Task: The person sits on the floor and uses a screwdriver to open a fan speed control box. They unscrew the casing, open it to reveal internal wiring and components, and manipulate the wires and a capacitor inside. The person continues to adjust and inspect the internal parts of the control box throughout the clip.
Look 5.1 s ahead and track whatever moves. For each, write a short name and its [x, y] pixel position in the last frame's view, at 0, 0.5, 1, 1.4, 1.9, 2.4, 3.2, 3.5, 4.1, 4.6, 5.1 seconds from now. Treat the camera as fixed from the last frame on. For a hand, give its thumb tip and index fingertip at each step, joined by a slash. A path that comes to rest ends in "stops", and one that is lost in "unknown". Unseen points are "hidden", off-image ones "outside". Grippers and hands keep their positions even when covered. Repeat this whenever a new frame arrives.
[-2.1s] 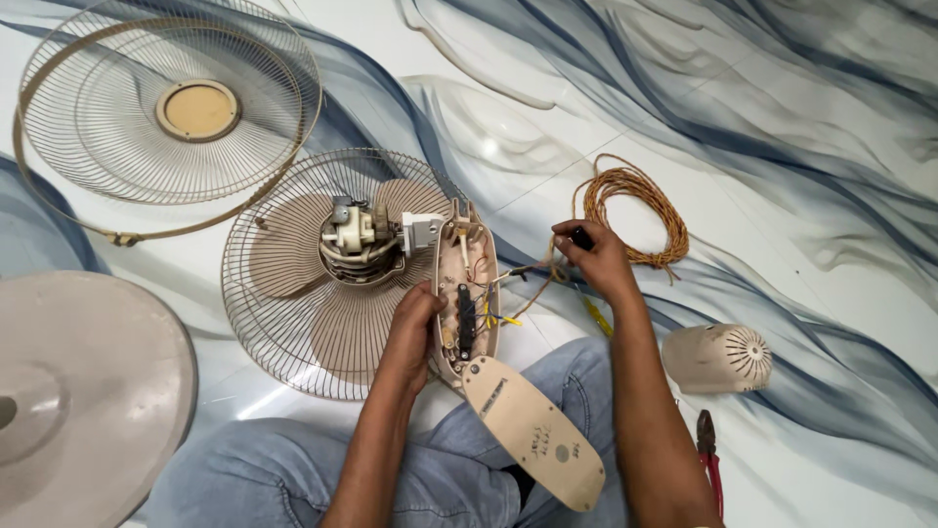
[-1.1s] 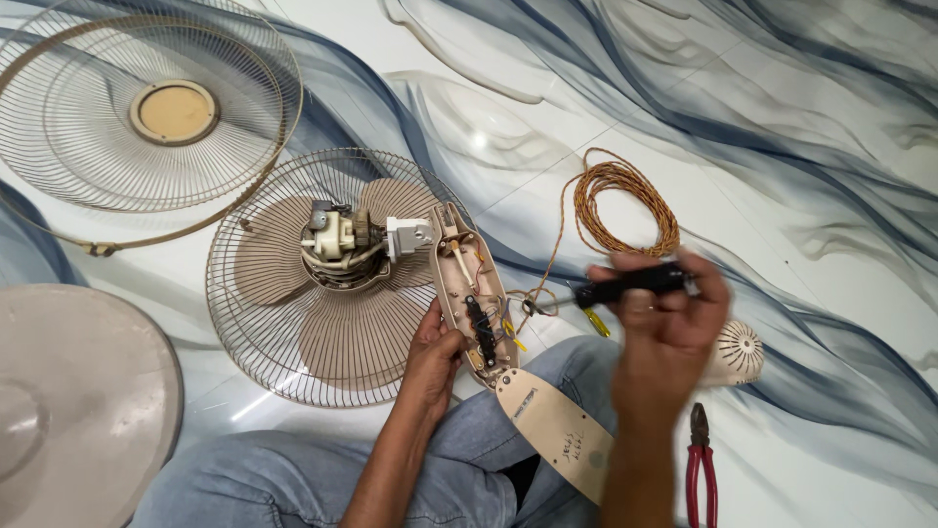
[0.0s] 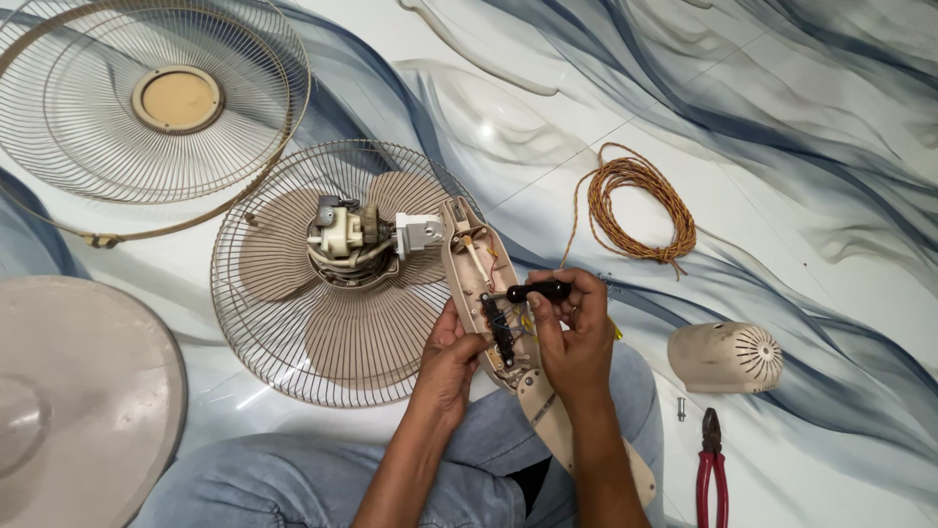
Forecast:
black-handled screwdriver: [533, 292] [529, 294] [530, 294] [518, 295] [511, 294] [523, 290] [512, 281] [504, 280] [510, 284] stops
right hand: [536, 295]/[556, 276] [532, 298]/[554, 278] [531, 299]/[552, 279] [515, 299]/[531, 283] [518, 282]/[533, 283] [531, 294]/[539, 274] [504, 282]/[517, 253] [499, 286]/[506, 261] [512, 270]/[542, 266] [515, 278]/[524, 251] [521, 263]/[545, 266]

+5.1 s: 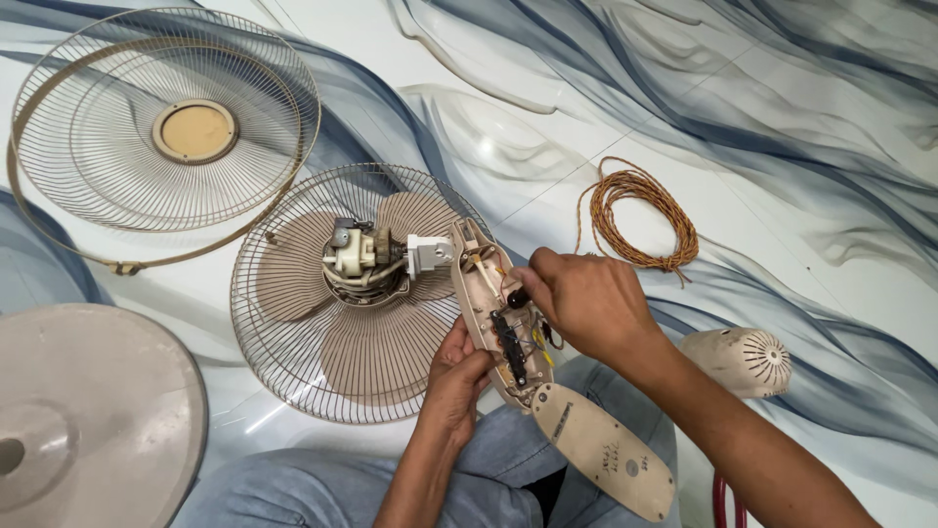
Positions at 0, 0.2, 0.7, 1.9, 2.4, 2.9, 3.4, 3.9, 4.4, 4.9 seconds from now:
right hand: [525, 279]/[549, 280] [518, 290]/[529, 265] [519, 277]/[528, 267] [525, 294]/[556, 298] [526, 302]/[534, 274] [530, 292]/[545, 285] [527, 297]/[542, 277] [532, 290]/[536, 269] [510, 323]/[516, 314] [509, 313]/[513, 308]

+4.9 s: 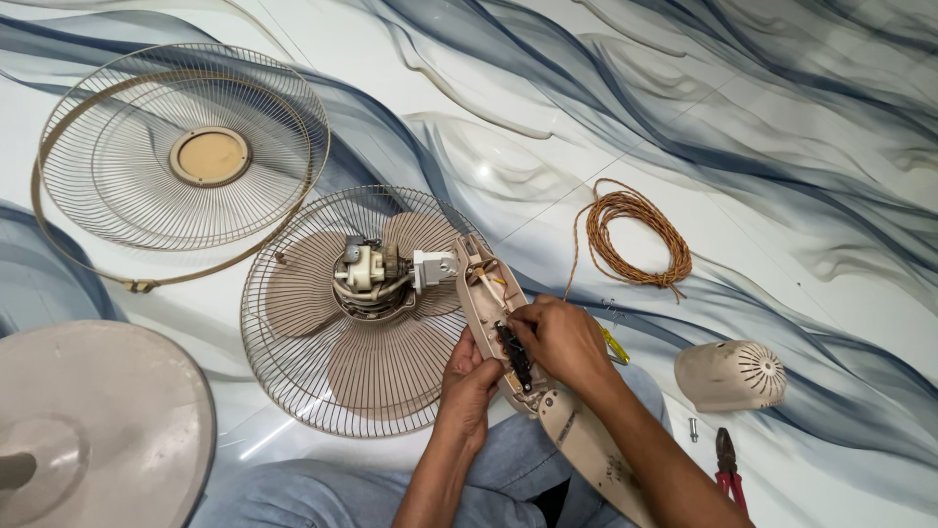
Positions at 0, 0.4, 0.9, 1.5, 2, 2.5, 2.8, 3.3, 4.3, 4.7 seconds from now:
right hand: [514, 324]/[516, 320] [497, 326]/[512, 326] stops

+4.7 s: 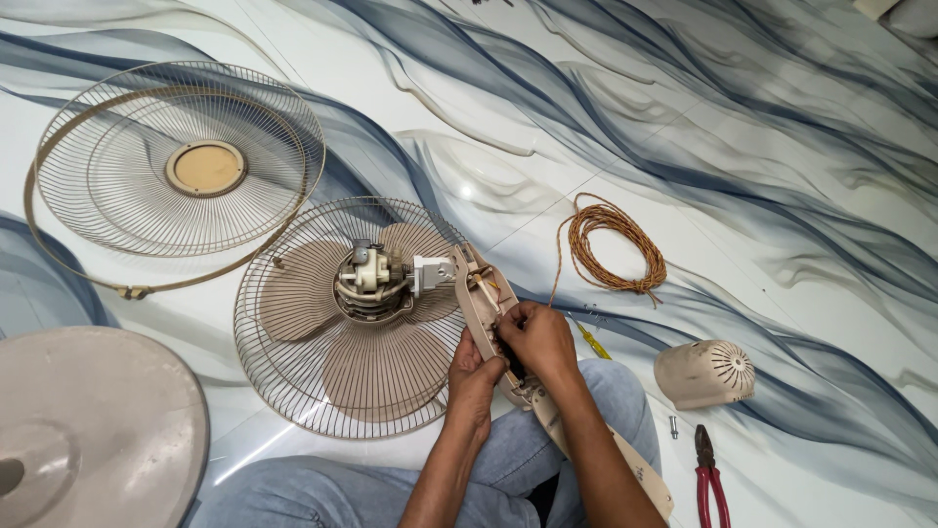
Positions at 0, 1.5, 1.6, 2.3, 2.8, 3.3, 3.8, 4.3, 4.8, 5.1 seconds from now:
beige fan control box with attached cover: [494, 326] [495, 322] [495, 324] [498, 322] [487, 321] [486, 315] stops
black-handled screwdriver: hidden hidden hidden [650, 298] [636, 294] [550, 284] [539, 328] [537, 331] [530, 345] [525, 353]
left hand: [504, 363]/[492, 313] [485, 356]/[482, 317] [486, 356]/[484, 317] [485, 357]/[480, 317] [468, 343]/[471, 307] [470, 343]/[467, 307] [477, 339]/[472, 303] stops
right hand: [501, 322]/[508, 323] [596, 300]/[599, 300] [592, 300]/[594, 298] [657, 276]/[668, 258] [662, 253]/[646, 256] [567, 290]/[565, 264] [545, 337]/[531, 314] [543, 341]/[530, 320] [535, 346]/[543, 339] [528, 336]/[538, 337]

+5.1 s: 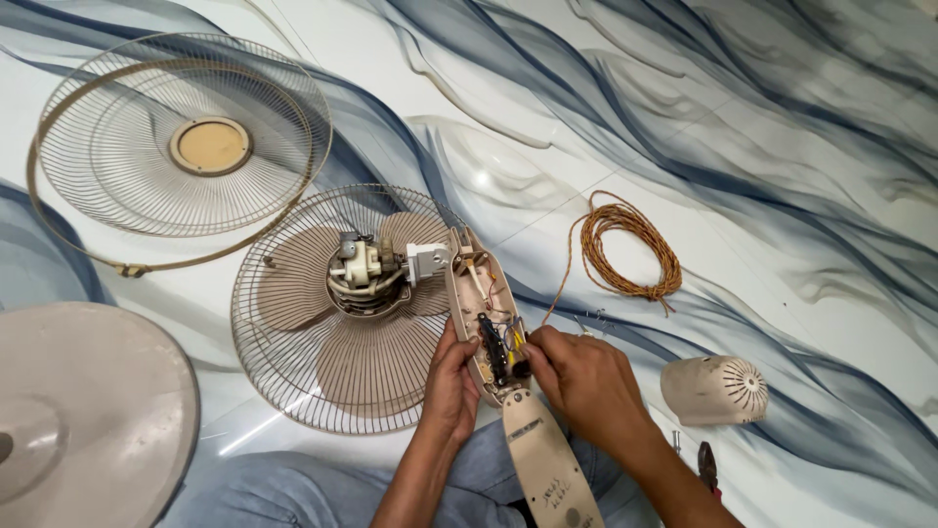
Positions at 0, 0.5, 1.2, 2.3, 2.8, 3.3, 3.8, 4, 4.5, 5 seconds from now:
black-handled screwdriver: [522, 368] [523, 380] [537, 376] [532, 381] [527, 383] [533, 377] [525, 380] [536, 372] [532, 384] [537, 381]
right hand: [526, 350]/[538, 351] [529, 372]/[548, 367] [532, 388]/[543, 346] [535, 380]/[546, 357] [529, 382]/[535, 355] [533, 385]/[540, 356] [525, 377]/[543, 363] [528, 389]/[541, 359] [533, 374]/[541, 347] [527, 396]/[528, 358]

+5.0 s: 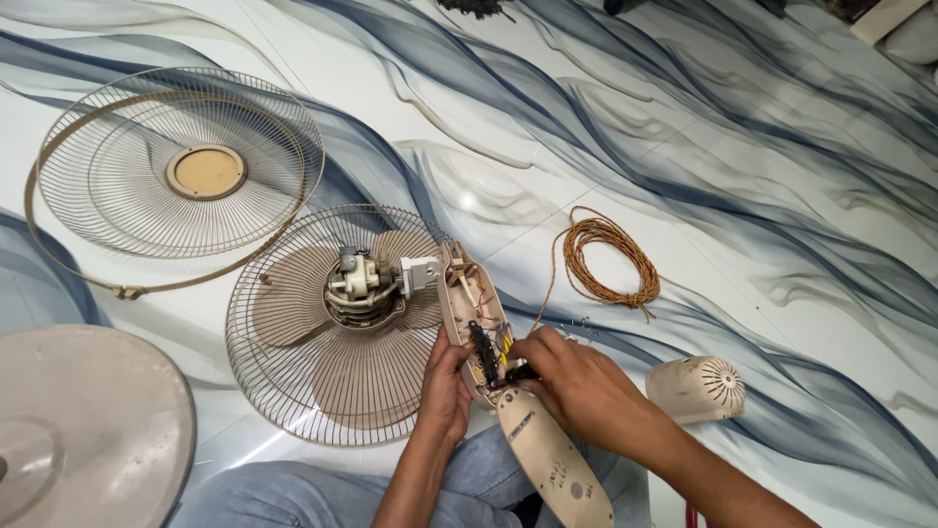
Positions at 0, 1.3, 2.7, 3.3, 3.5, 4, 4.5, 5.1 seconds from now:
black-handled screwdriver: [525, 373] [523, 379] [521, 372] [533, 364] [525, 368] [571, 329] hidden hidden
right hand: [516, 387]/[516, 352] [527, 371]/[530, 347] [522, 362]/[535, 341] [520, 374]/[535, 342] [521, 379]/[521, 349] [578, 317]/[582, 307] [515, 388]/[500, 384] [504, 383]/[492, 384]

